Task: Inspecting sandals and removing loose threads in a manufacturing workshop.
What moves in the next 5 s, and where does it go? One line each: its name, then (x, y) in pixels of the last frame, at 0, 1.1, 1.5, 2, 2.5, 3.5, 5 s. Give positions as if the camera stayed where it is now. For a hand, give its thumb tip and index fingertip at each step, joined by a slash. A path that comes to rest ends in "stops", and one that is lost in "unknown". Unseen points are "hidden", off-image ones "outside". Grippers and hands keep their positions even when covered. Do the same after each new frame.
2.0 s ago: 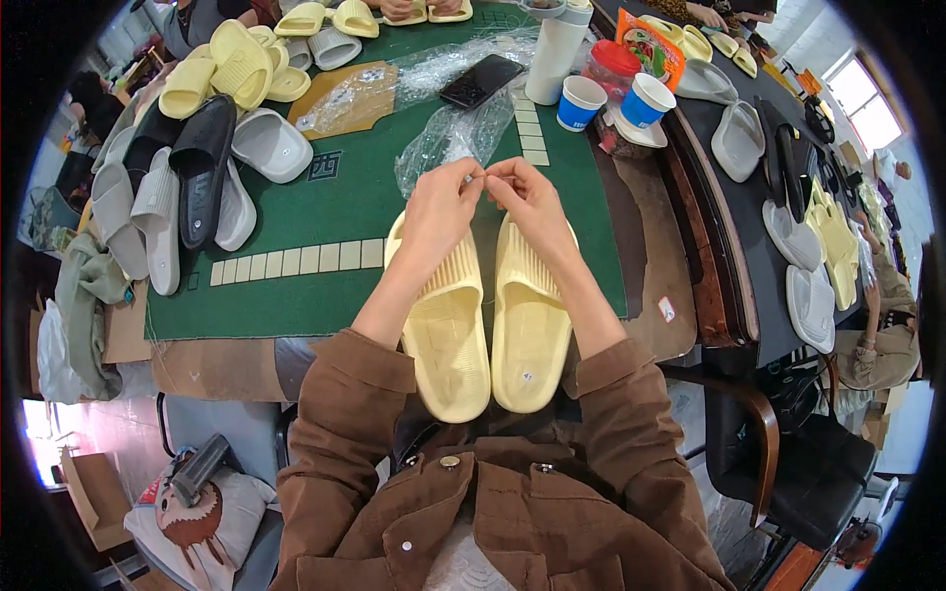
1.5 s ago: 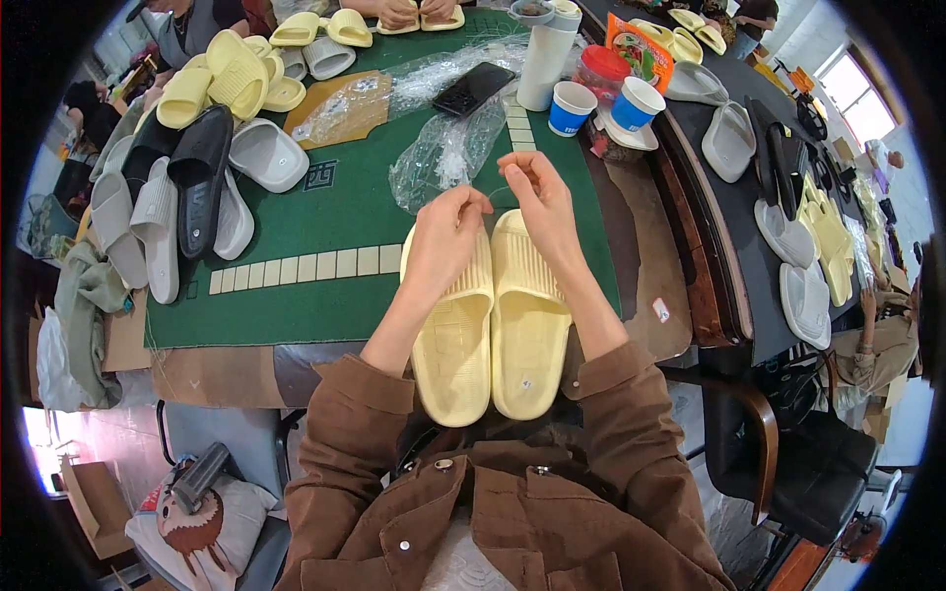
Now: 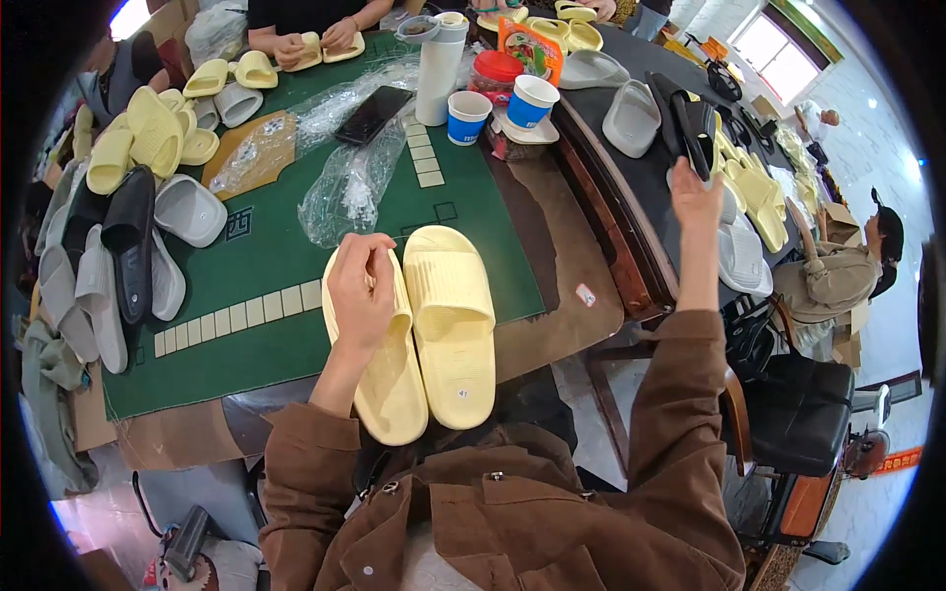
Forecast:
pair of yellow sandals: (414, 332) (414, 332) (415, 331) (419, 327) (346, 359) (102, 297) (101, 240)
black sandal: (699, 142) (571, 302) (563, 300) (532, 319) (534, 323) (528, 321) (523, 321)
black sandal with size sticker: (677, 118) (525, 242) (521, 242) (511, 252) (501, 255) (497, 246) (498, 236)
left hand: (382, 249)/(387, 245) (386, 255)/(393, 241) (413, 362)/(425, 322) (461, 370)/(449, 324) (380, 383)/(361, 349) (130, 295)/(102, 287) (161, 269)/(133, 238)
right hand: (716, 172)/(689, 165) (618, 347)/(613, 372) (567, 262)/(576, 252) (532, 266)/(550, 291) (538, 273)/(544, 287) (534, 274)/(533, 286) (542, 300)/(542, 310)

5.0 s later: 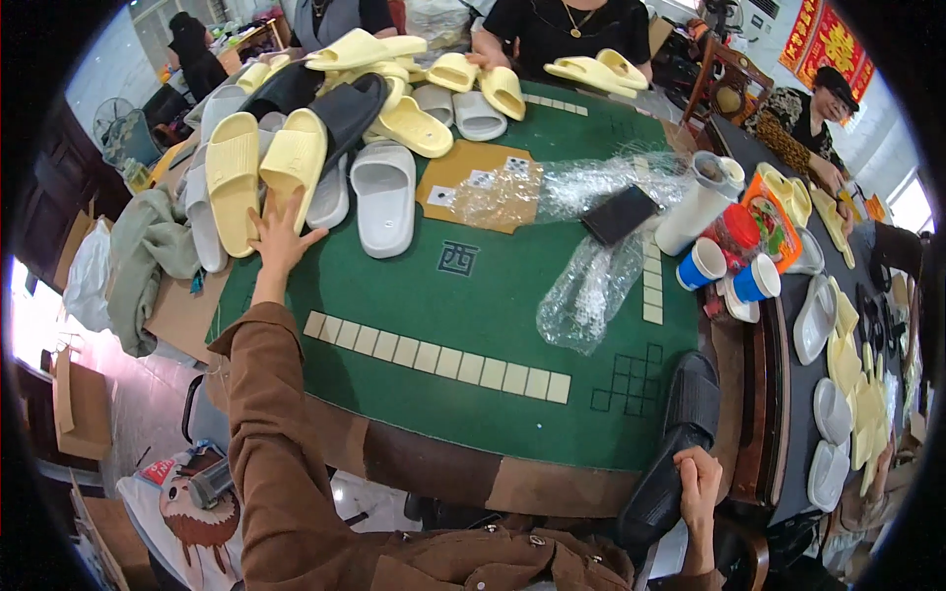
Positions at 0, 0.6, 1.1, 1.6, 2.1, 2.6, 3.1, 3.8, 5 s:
black sandal: (665, 473) (629, 470) (613, 465) (552, 492) (570, 471) (592, 482) stops
black sandal with size sticker: (690, 406) (702, 442) (671, 433) (685, 458) (634, 488) (650, 504) stops
thin plastic loop tie: hidden hidden hidden hidden hidden hidden (564, 332) (523, 461) (580, 562)
left hand: (320, 234)/(301, 189) (477, 376)/(486, 331) (602, 500)/(658, 450) (452, 451)/(530, 441) (519, 387)/(539, 359) (585, 449)/(607, 413) (581, 444)/(606, 413) (523, 485)/(560, 456) (531, 494)/(545, 486)
right hand: (685, 460)/(677, 463) (635, 454)/(633, 442) (661, 417)/(677, 384) (701, 418)/(704, 378) (632, 444)/(628, 405) (602, 327)/(590, 320) (570, 344)/(573, 341) (566, 555)/(552, 554) (653, 515)/(649, 509)

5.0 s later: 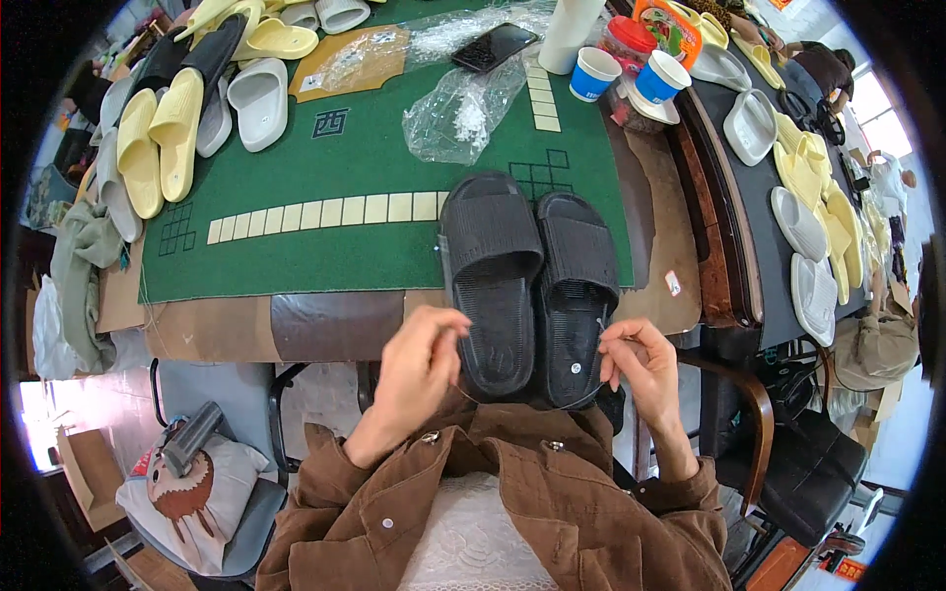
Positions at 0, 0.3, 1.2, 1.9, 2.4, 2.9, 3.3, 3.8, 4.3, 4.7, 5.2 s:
black sandal: (492, 284) (492, 284) (488, 272) (471, 272) (474, 268) (475, 268) (486, 285) stops
thin plastic loop tie: (532, 414) (529, 437) (534, 278) (524, 190) (518, 175) (489, 167) (504, 173) (506, 138) (502, 142) (506, 147) (514, 148)
left hand: (449, 334)/(460, 319) (488, 338)/(491, 328) (548, 301)/(517, 257) (525, 268)/(505, 251) (528, 270)/(507, 255) (529, 274)/(504, 252) (546, 300)/(521, 260) (509, 147)/(511, 146) (496, 140)/(502, 143) (497, 139)/(506, 146) (505, 150)/(505, 153)
right hand: (610, 345)/(602, 337) (587, 342)/(580, 313) (550, 252)/(535, 276) (574, 245)/(569, 246) (525, 173)/(531, 178) (488, 166)/(499, 168) (498, 145)/(502, 151) (511, 135)/(506, 139) (518, 143)/(526, 118) (520, 141)/(516, 135) (527, 136)/(524, 134)

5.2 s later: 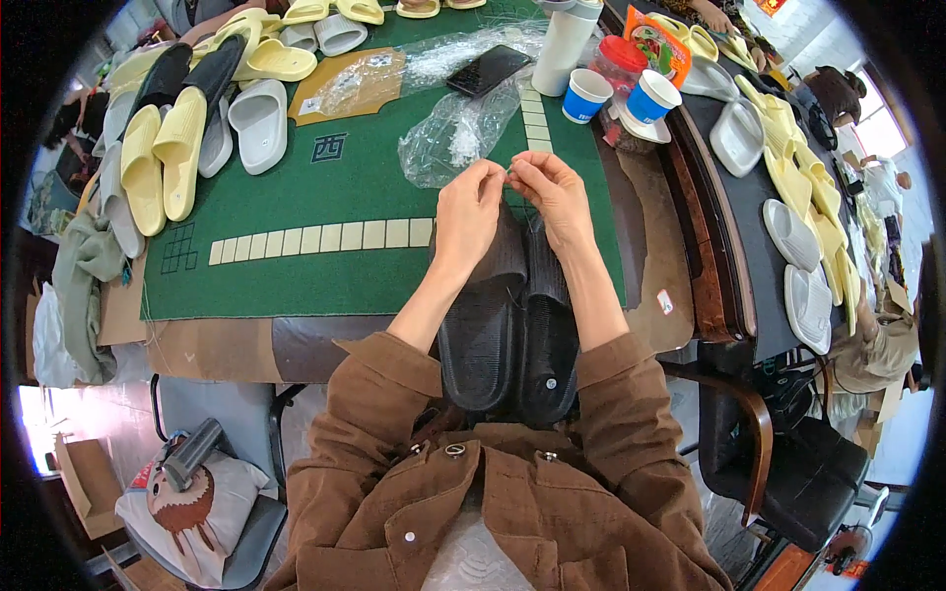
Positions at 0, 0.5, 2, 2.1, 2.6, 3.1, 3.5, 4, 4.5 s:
thin plastic loop tie: (507, 173) (507, 170) (501, 173) (502, 174) (504, 176) (496, 179) (508, 178) (517, 179) (519, 207)
left hand: (499, 175)/(498, 177) (497, 173)/(496, 177) (496, 179)/(495, 184) (495, 178)/(495, 185) (497, 180)/(494, 182) (491, 179)/(490, 184) (495, 187)/(495, 188) (546, 286)/(534, 223) (523, 292)/(533, 238)
right hand: (520, 161)/(517, 158) (516, 165)/(511, 163) (507, 174)/(504, 174) (507, 176)/(504, 177) (507, 174)/(506, 175) (503, 178)/(505, 181) (518, 167)/(519, 169) (534, 161)/(536, 162) (710, 189)/(705, 184)

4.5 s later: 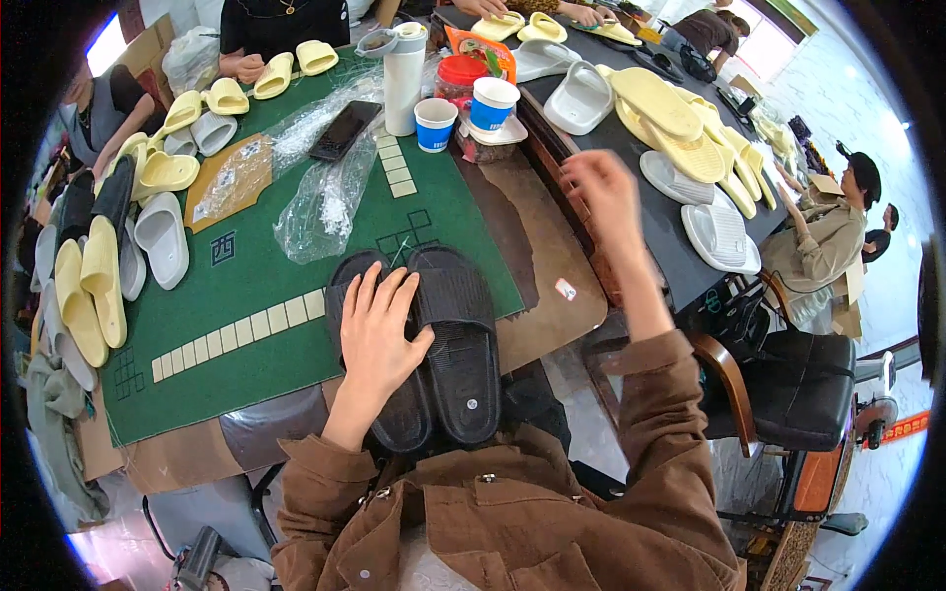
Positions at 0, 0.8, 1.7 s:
pair of yellow sandals: (665, 118) (668, 115) (553, 252)
right hand: (573, 167)/(568, 164) (678, 156)/(676, 114) (634, 281)/(603, 276)

